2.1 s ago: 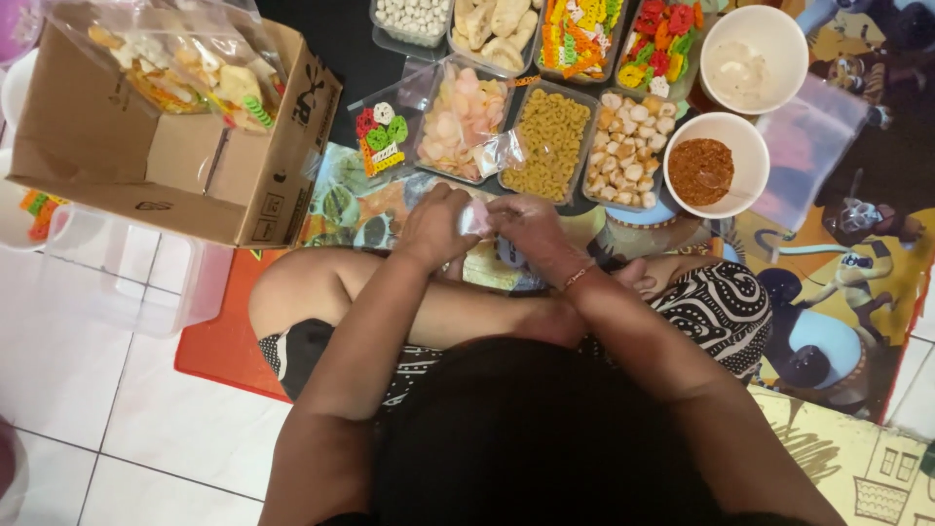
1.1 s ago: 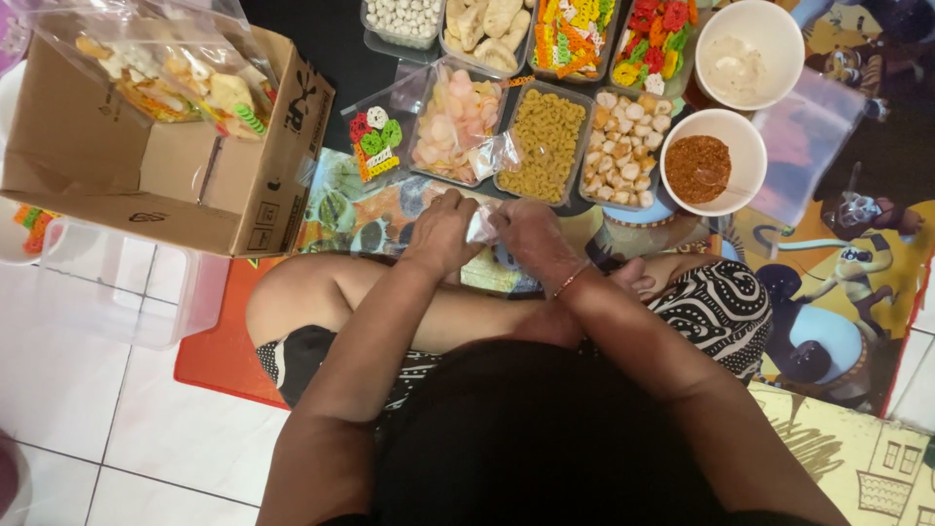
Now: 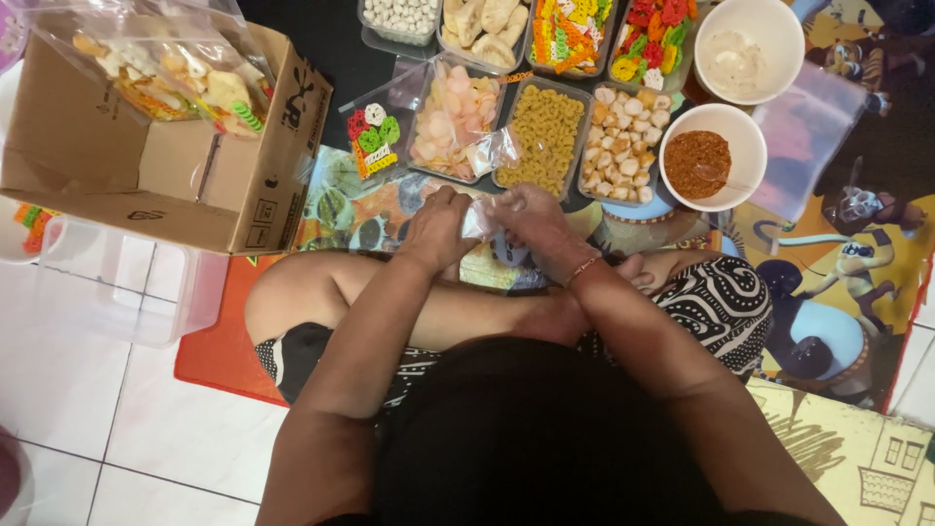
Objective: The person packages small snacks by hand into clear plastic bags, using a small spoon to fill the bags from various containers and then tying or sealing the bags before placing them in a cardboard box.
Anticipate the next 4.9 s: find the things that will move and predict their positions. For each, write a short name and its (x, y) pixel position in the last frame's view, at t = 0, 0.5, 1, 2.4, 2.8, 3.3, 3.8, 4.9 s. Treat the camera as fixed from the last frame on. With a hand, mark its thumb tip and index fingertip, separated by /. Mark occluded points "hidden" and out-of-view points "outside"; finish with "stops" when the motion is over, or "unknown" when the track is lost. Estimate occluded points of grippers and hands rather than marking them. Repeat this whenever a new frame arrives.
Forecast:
small clear zip bag: (494, 212) (497, 212) (490, 215) (485, 223) (486, 224) (492, 220) (486, 224) (484, 230)
left hand: (476, 243)/(467, 205) (471, 243)/(462, 206) (483, 215)/(483, 211) (480, 215)/(479, 217) (477, 211)/(489, 212) (491, 225)/(485, 220) (490, 225)/(488, 219) (494, 233)/(489, 220)
right hand: (492, 206)/(498, 206) (515, 188)/(516, 202) (497, 209)/(496, 214) (480, 226)/(487, 229) (489, 213)/(499, 222) (488, 207)/(499, 197) (495, 210)/(494, 213) (490, 217)/(496, 210)

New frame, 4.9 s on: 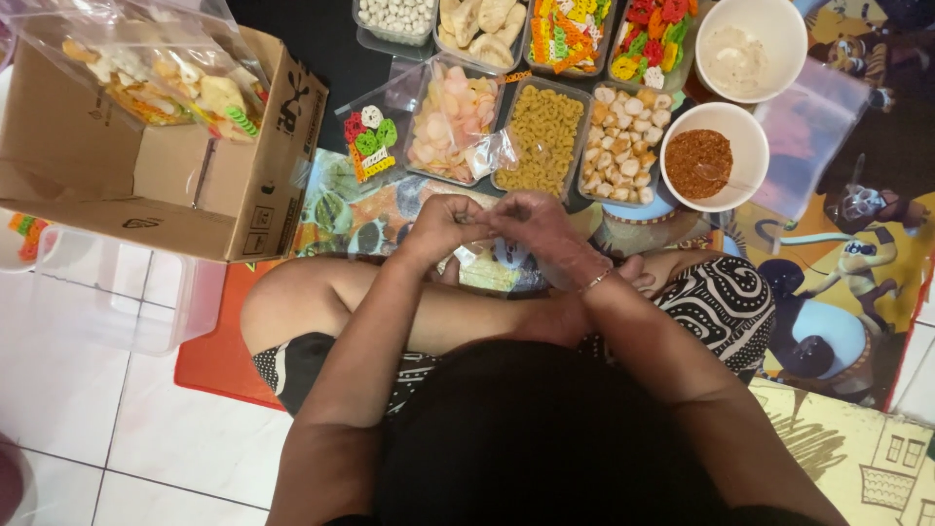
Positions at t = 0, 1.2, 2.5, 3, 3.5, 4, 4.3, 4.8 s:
small clear zip bag: (482, 234) (486, 224) (492, 220) (502, 221) (501, 226) (506, 227) (511, 230) (507, 237)
left hand: (492, 237)/(487, 224) (486, 221)/(486, 211) (490, 210)/(491, 209) (497, 224)/(495, 224) (499, 223)/(495, 227) (506, 235)/(493, 241) (509, 261)/(515, 186) (509, 260)/(493, 238)
right hand: (488, 221)/(494, 214) (493, 213)/(499, 218) (492, 223)/(497, 215) (512, 213)/(507, 217) (501, 228)/(500, 220) (507, 225)/(506, 217) (511, 224)/(512, 215) (502, 247)/(507, 237)

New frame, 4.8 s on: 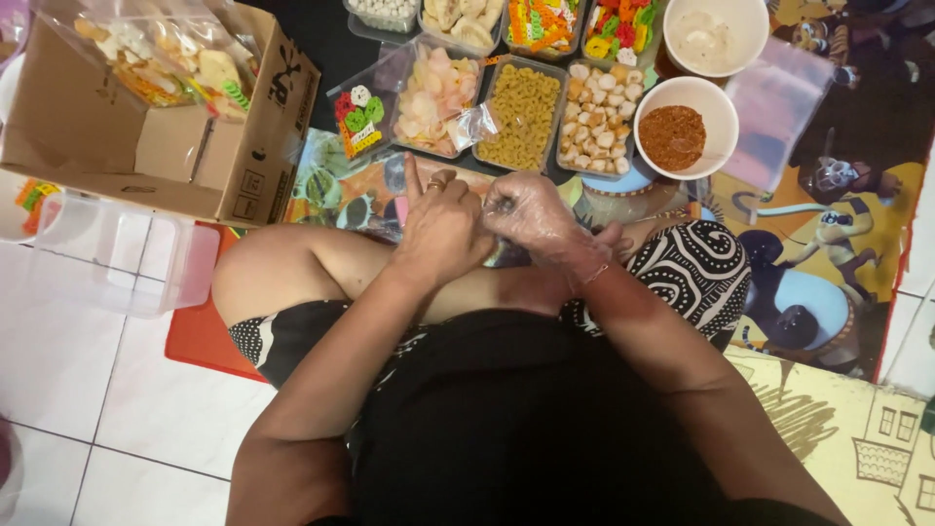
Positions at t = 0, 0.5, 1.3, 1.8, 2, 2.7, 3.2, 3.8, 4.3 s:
small clear zip bag: (484, 209) (486, 215) (456, 171) (467, 163) (463, 151) (477, 171) stops
left hand: (486, 232)/(470, 211) (491, 215)/(479, 210) (471, 181)/(448, 157) (473, 180)/(468, 127) (469, 160)/(450, 129) (488, 183)/(473, 154) (482, 184)/(472, 157) (480, 190)/(471, 158) (482, 193)/(473, 159)
right hand: (480, 219)/(484, 209) (520, 176)/(521, 169) (527, 154)/(521, 128) (522, 135)/(519, 122) (530, 133)/(523, 121) (531, 166)/(550, 161) (555, 156)/(547, 148) (566, 114)/(556, 112) (555, 128)/(554, 128)

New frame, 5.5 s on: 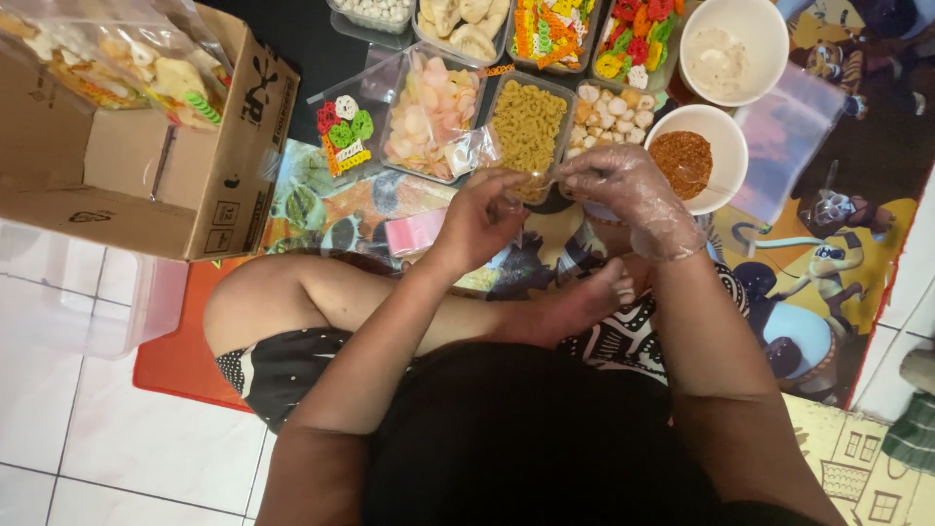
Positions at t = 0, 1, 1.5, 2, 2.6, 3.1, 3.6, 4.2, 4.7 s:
small clear zip bag: (513, 196) (520, 195) (483, 186) (473, 193) (482, 194) (503, 183) (531, 176) (531, 172) (521, 186)
small clear plastic spoon: (542, 180) (542, 174) (577, 149) (571, 155) (564, 161) (566, 157) (569, 155) (569, 154) (570, 147)
left hand: (522, 214)/(529, 175) (518, 197)/(531, 184) (501, 208)/(472, 154) (495, 207)/(469, 167) (502, 206)/(487, 167) (508, 193)/(513, 162) (529, 182)/(534, 153) (542, 179)/(535, 162) (552, 208)/(523, 168)
right hand: (562, 187)/(562, 173) (562, 158)/(563, 161) (592, 136)/(583, 136) (572, 139)/(564, 150) (578, 149)/(573, 147) (603, 142)/(605, 144) (605, 141)/(607, 141) (610, 136)/(610, 136) (580, 138)/(575, 134)

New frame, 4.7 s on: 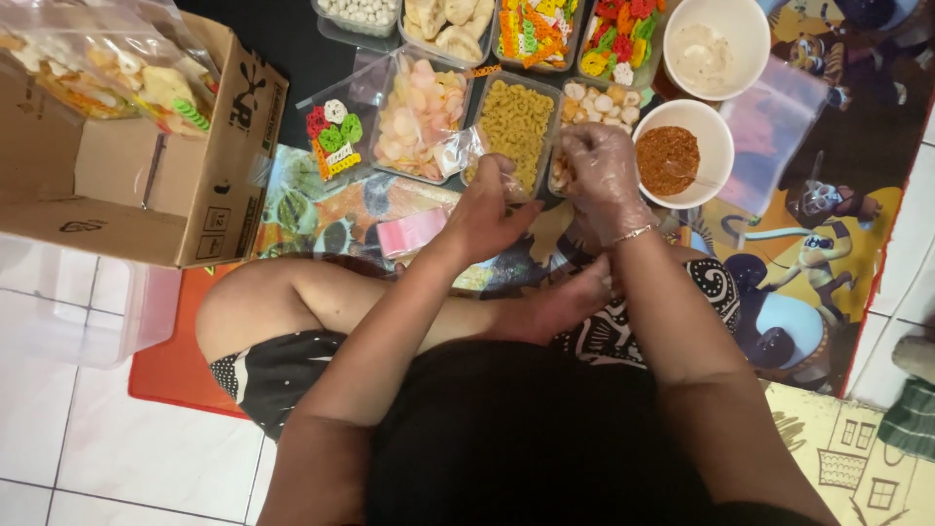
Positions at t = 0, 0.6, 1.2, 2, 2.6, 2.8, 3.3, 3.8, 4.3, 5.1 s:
small clear zip bag: (510, 186) (506, 183) (480, 189) (480, 188) (491, 180) (510, 177) (531, 169) (537, 165) (523, 157) (492, 152)
left hand: (541, 207)/(512, 168) (524, 190)/(513, 164) (502, 195)/(491, 177) (500, 197)/(491, 182) (505, 188)/(494, 174) (515, 186)/(507, 171) (537, 178)/(522, 163) (541, 163)/(528, 157) (536, 158)/(531, 138) (516, 145)/(498, 129)
right hand: (568, 137)/(563, 133) (563, 132)/(560, 128) (554, 147)/(552, 152) (542, 155)/(546, 159) (569, 151)/(559, 154) (582, 151)/(573, 155) (571, 144)/(563, 147) (542, 152)/(540, 162) (598, 126)/(593, 124) (546, 164)/(550, 170)

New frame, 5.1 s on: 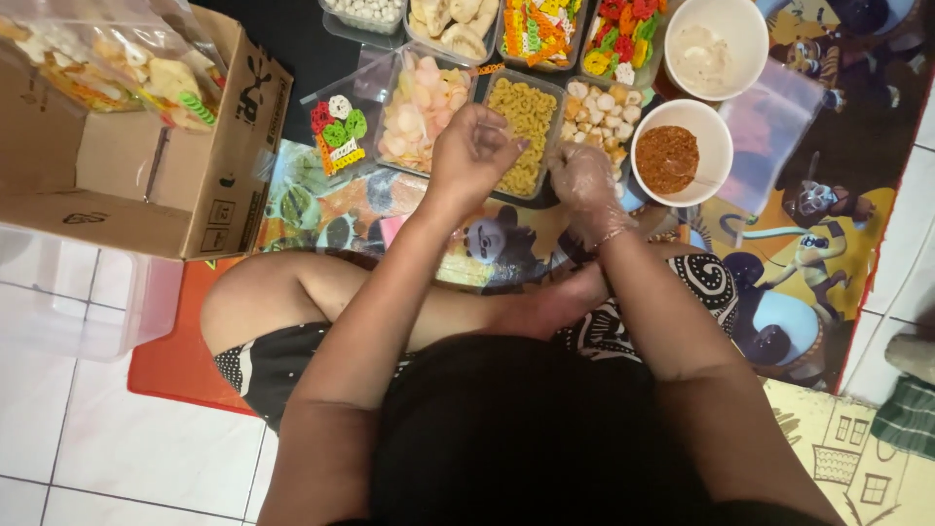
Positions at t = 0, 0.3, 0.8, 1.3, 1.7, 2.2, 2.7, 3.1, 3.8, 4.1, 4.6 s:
small clear zip bag: (497, 148) (488, 155) (514, 173) (530, 181) (541, 183) (493, 151) (507, 184) (496, 204) (525, 231) (536, 250) (548, 285)
small clear plastic spoon: (561, 155) (557, 164) (570, 160) (551, 173) hidden hidden hidden hidden hidden hidden hidden
left hand: (520, 141)/(503, 125) (509, 160)/(493, 138) (524, 189)/(514, 166) (539, 195)/(529, 176) (545, 198)/(536, 175) (502, 146)/(491, 123) (504, 194)/(507, 147) (501, 232)/(500, 164) (515, 274)/(512, 229) (521, 270)/(518, 250) (532, 316)/(538, 305)
right hand: (547, 162)/(551, 168) (570, 171)/(559, 168) (602, 151)/(598, 150) (578, 163)/(573, 162) (554, 169)/(548, 174) (577, 158)/(567, 159) (548, 180)/(550, 168) (565, 163)/(566, 144) (550, 229)/(558, 218) (566, 249)/(577, 239) (592, 280)/(601, 277)

